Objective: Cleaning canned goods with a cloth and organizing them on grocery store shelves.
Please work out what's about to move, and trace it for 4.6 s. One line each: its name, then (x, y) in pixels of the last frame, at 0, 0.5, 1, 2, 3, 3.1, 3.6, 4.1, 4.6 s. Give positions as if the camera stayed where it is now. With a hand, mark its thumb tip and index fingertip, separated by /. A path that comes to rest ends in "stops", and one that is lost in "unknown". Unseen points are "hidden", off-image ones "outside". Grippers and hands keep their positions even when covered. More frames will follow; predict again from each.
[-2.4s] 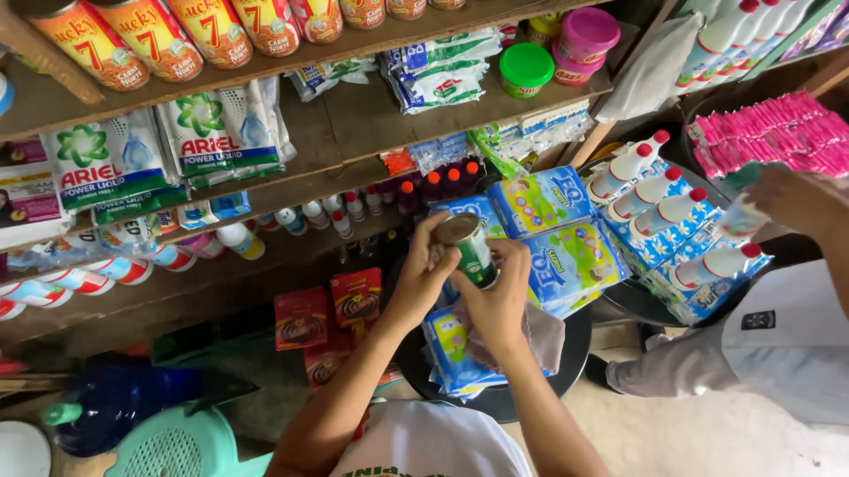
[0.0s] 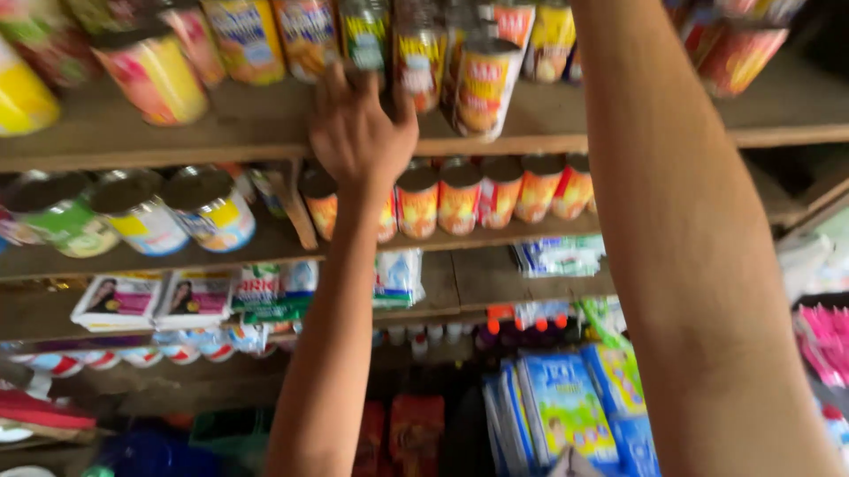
mauve-gray cleaning cloth: (573, 465) (573, 465) (573, 465) outside outside outside outside outside outside
left hand: (397, 89)/(373, 90) (395, 87)/(376, 87) (400, 89)/(385, 95) (589, 466)/(599, 459) outside outside outside (558, 454)/(551, 435) (537, 444)/(534, 435)

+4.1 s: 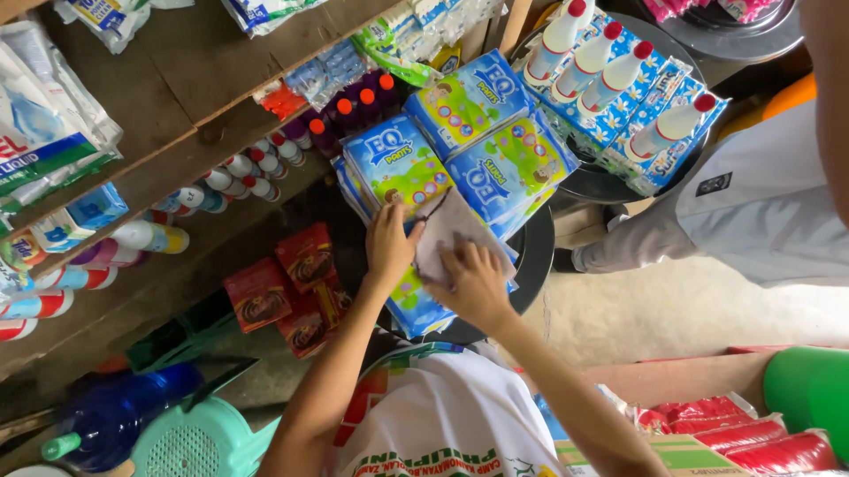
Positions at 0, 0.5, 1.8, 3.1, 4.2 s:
mauve-gray cleaning cloth: (459, 233) (469, 234) (466, 234) (473, 283) (444, 383)
left hand: (419, 221)/(407, 208) (406, 221)/(403, 215) (443, 311)/(449, 302) (426, 304)/(427, 269) (412, 370)/(436, 353)
right hand: (428, 287)/(441, 253) (502, 247)/(495, 258) (438, 256)/(452, 229) (492, 296)/(483, 281) (460, 427)/(469, 401)

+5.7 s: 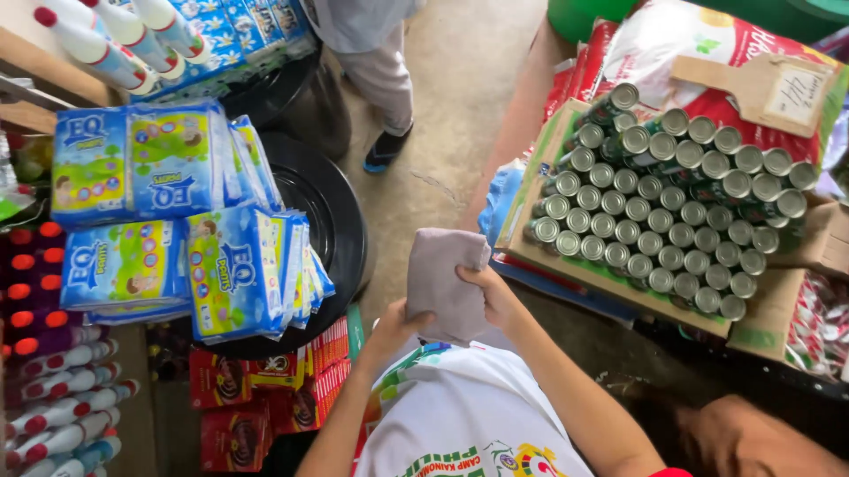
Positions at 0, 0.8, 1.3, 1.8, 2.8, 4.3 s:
mauve-gray cleaning cloth: (447, 282) (587, 327) (606, 364) (651, 314) (318, 286) (326, 215)
green sardine can: (630, 143) (630, 143) (645, 145) (661, 182) hidden (252, 306)
left hand: (434, 315)/(433, 302) (592, 188)/(586, 162) (615, 175)/(613, 137) (626, 223)/(627, 182) (345, 291)/(287, 276) (312, 273)/(267, 254)
right hand: (461, 268)/(449, 255) (621, 337)/(597, 318) (643, 380)/(618, 360) (668, 322)/(663, 307) (358, 293)/(308, 278) (338, 236)/(317, 196)

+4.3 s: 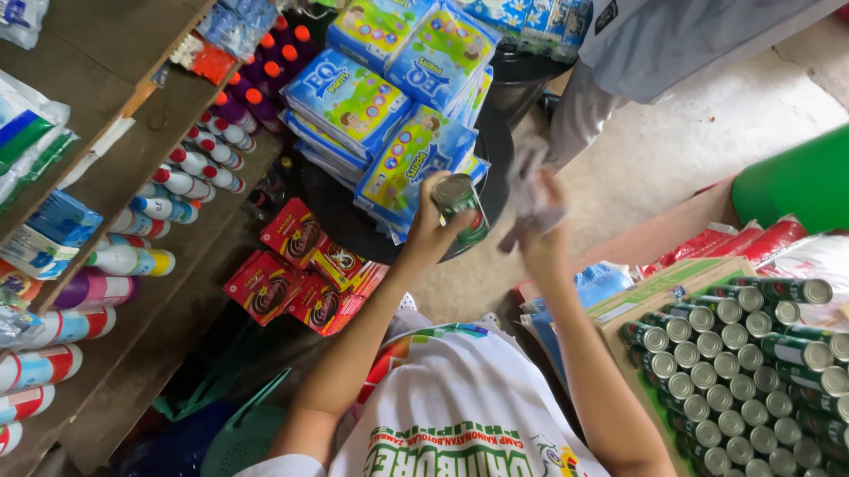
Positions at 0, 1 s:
mauve-gray cleaning cloth: (533, 196) (468, 231)
left hand: (480, 223)/(459, 180) (451, 215)/(454, 196)
right hand: (526, 218)/(542, 178) (473, 245)/(464, 220)

